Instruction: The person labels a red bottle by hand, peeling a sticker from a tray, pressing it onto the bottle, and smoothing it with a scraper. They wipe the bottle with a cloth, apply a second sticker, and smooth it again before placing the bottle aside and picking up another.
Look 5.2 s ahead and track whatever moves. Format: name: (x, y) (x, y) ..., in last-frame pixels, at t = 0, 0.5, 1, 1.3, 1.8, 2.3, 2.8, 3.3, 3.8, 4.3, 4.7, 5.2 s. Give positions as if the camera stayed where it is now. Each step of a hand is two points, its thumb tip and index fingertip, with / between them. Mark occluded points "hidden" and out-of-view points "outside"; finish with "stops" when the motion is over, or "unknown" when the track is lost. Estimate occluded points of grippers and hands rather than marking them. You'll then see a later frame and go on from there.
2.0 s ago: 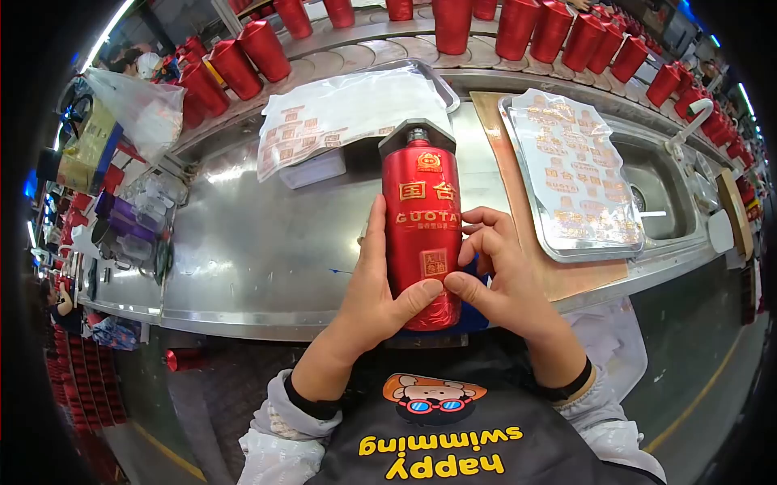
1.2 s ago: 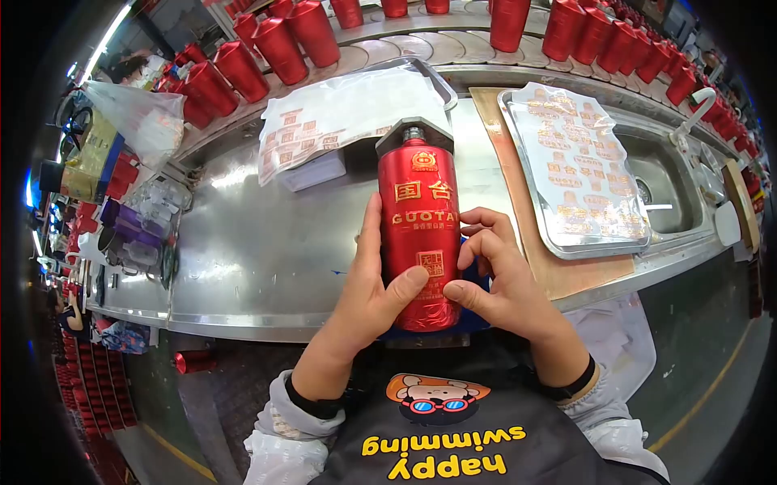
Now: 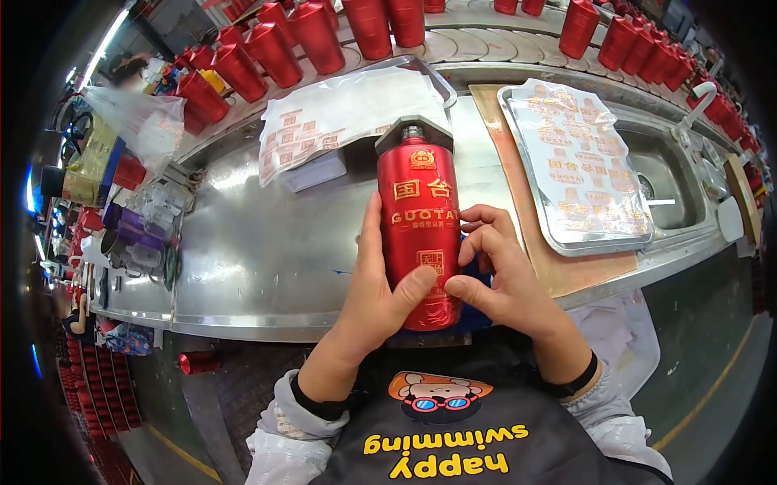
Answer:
yellow plastic scraper: hidden hidden hidden hidden hidden hidden (481, 276) (426, 339) (491, 274) (510, 276) (467, 300) (497, 205)
left hand: (436, 267)/(377, 193) (434, 245)/(378, 187) (439, 277)/(375, 199) (416, 263)/(377, 201) (424, 248)/(382, 195) (426, 278)/(381, 202) (437, 324)/(414, 230) (412, 322)/(386, 275) (431, 341)/(440, 285) (437, 325)/(450, 270) (412, 341)/(417, 288) (374, 308)/(364, 257)
right hand: (445, 287)/(466, 262) (448, 283)/(466, 262) (445, 287)/(465, 262) (443, 271)/(467, 255) (446, 261)/(466, 250) (471, 259)/(483, 230) (491, 282)/(493, 266) (456, 334)/(457, 324) (495, 254)/(494, 245) (515, 257)/(515, 248) (474, 272)/(473, 262) (413, 268)/(423, 255)

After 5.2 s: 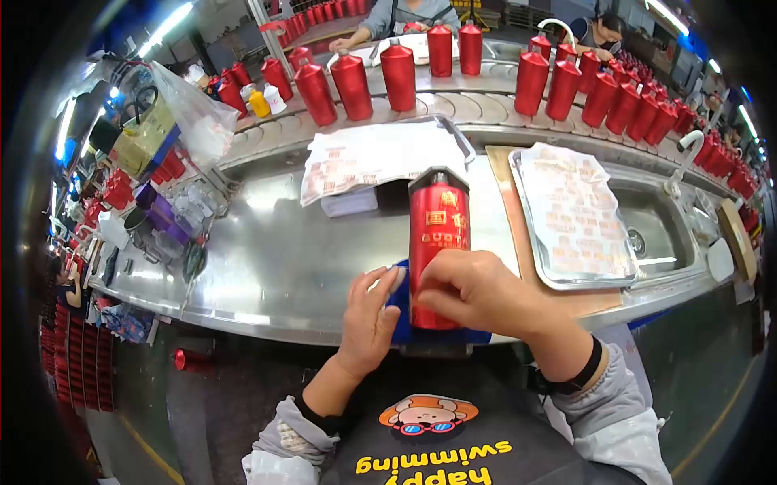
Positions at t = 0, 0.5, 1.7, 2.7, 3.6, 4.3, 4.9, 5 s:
red bottle: (439, 246) (439, 247) (444, 238) (370, 243) (193, 388) (198, 392) stops
red bottle: hidden hidden hidden hidden hidden (445, 135) (429, 260) (431, 262)
yellow plastic scraper: (500, 233) (518, 170) (507, 233) hidden hidden hidden (472, 241) (473, 244)
left hand: (398, 305)/(393, 266) (443, 226)/(456, 191) (443, 261)/(453, 227) (328, 190)/(342, 190) (174, 382)/(175, 389) (175, 333)/(164, 324) (419, 220)/(436, 218) (420, 218)/(432, 217)
right hand: (436, 270)/(444, 262) (508, 144)/(511, 144) (514, 215)/(513, 211) (491, 46)/(495, 39) (532, 15)/(547, 18) (476, 45)/(476, 39) (465, 198)/(451, 203) (460, 201)/(448, 205)

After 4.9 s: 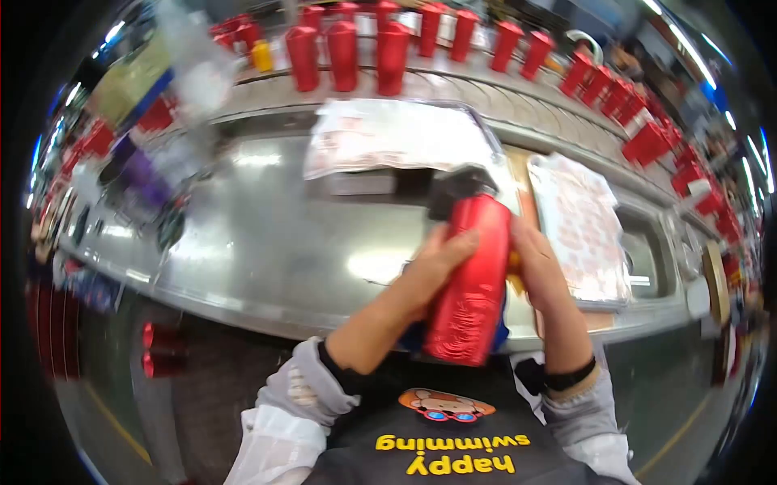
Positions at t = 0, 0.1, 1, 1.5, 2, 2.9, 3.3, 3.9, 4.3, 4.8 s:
red bottle: (470, 276) (471, 278) (486, 258) (491, 253) (478, 260) (475, 263) (480, 259) (484, 257) (492, 258) (485, 255)
clear sticker with gold GUOTAI lettering: hidden hidden hidden hidden hidden hidden hidden (567, 228) (545, 239) (490, 232)
left hand: (481, 238)/(484, 232) (481, 235)/(479, 229) (479, 336)/(451, 245) (470, 295)/(452, 227) (466, 300)/(435, 237) (472, 297)/(427, 230) (474, 295)/(436, 229) (471, 328)/(475, 259) (479, 324)/(457, 247) (489, 241)/(452, 197)
right hand: (520, 218)/(497, 216) (513, 220)/(490, 217) (514, 273)/(511, 242) (552, 262)/(544, 234) (593, 183)/(607, 188) (621, 244)/(625, 243) (632, 219)/(634, 218) (586, 216)/(595, 213) (559, 215)/(568, 207) (497, 201)/(507, 198)

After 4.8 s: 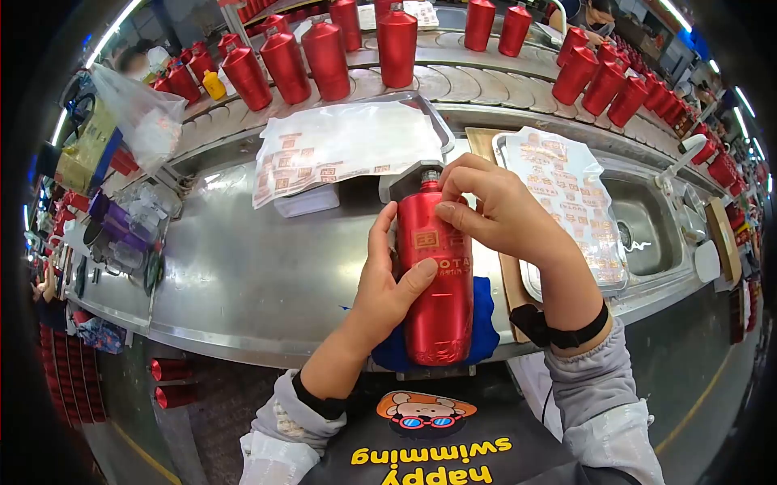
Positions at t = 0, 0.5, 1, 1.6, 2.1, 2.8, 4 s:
red bottle: (436, 273) (433, 271) (431, 270) (430, 269) (429, 268) (422, 264) (405, 255)
clear sticker with gold GUOTAI lettering: (438, 246) (438, 243) (433, 241) (432, 238) (430, 238) (424, 236) (406, 229)
left hand: (434, 261)/(396, 207) (426, 255)/(396, 204) (413, 251)/(396, 205) (416, 246)/(392, 199) (415, 246)/(390, 199) (404, 229)/(387, 194) (392, 182)/(393, 178)
right hand: (443, 208)/(456, 202) (438, 205)/(451, 202) (435, 204)/(452, 202) (460, 234)/(465, 198) (449, 253)/(461, 200) (444, 247)/(454, 198) (419, 239)/(436, 191)

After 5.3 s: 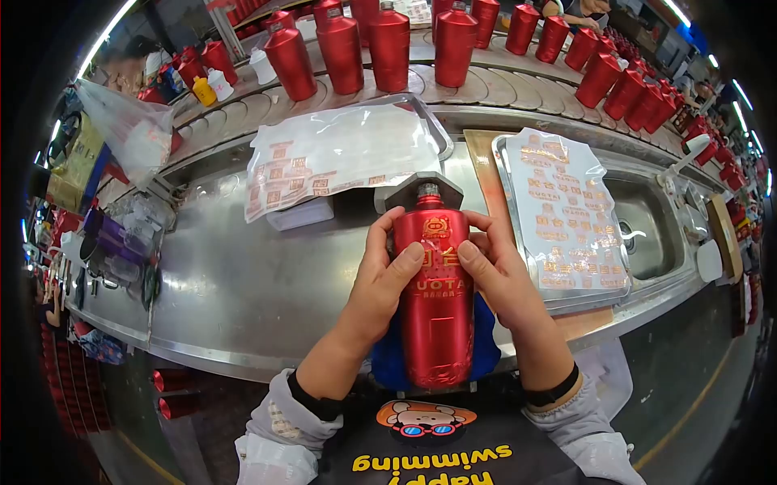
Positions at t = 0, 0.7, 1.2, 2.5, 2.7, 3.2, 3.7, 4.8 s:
red bottle: (435, 292) (435, 293) (437, 292) (440, 296) (441, 296) (444, 296) (452, 300) (453, 305)
clear sticker with gold GUOTAI lettering: (436, 258) (435, 258) (439, 258) (442, 260) (444, 261) (445, 263) (452, 265) (551, 161)
left hand: (416, 245)/(404, 211) (409, 235)/(406, 210) (433, 248)/(404, 208) (416, 245)/(403, 209) (420, 246)/(404, 208) (410, 240)/(409, 210) (439, 225)/(439, 203) (429, 262)/(410, 222)
right hand: (462, 245)/(460, 219) (447, 249)/(460, 216) (461, 242)/(463, 218) (466, 245)/(463, 222) (451, 247)/(465, 219) (487, 242)/(485, 209) (494, 217)/(488, 199) (550, 159)/(553, 157)

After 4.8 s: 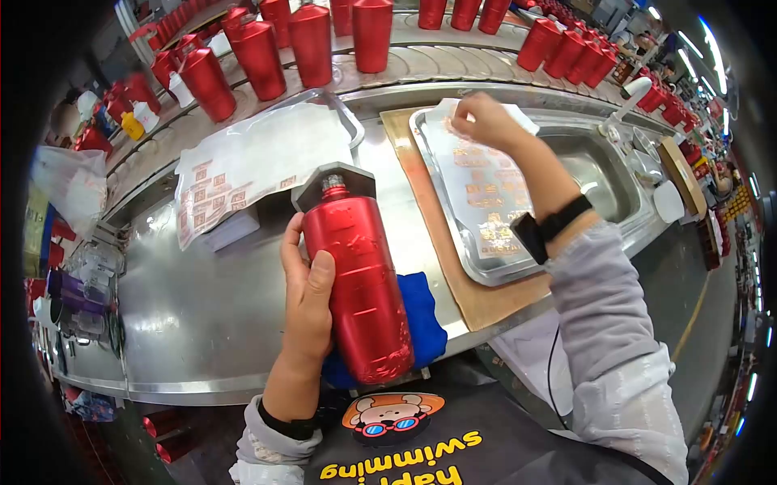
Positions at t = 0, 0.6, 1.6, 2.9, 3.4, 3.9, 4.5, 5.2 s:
clear sticker with gold GUOTAI lettering: (456, 126) (426, 179) (349, 254) (349, 251) (348, 252) (345, 253) (341, 252) (338, 254)
left hand: (322, 251)/(308, 216) (316, 245)/(321, 211) (339, 273)/(301, 222) (314, 245)/(306, 210) (306, 243)/(307, 211) (303, 244)/(304, 211) (324, 235)/(305, 203) (349, 233)/(311, 193)
right hand: (455, 125)/(459, 122) (447, 162)/(459, 154) (355, 220)/(366, 215) (356, 242)/(364, 204) (355, 237)/(363, 205) (363, 253)/(364, 203) (375, 245)/(364, 204) (410, 234)/(404, 209)

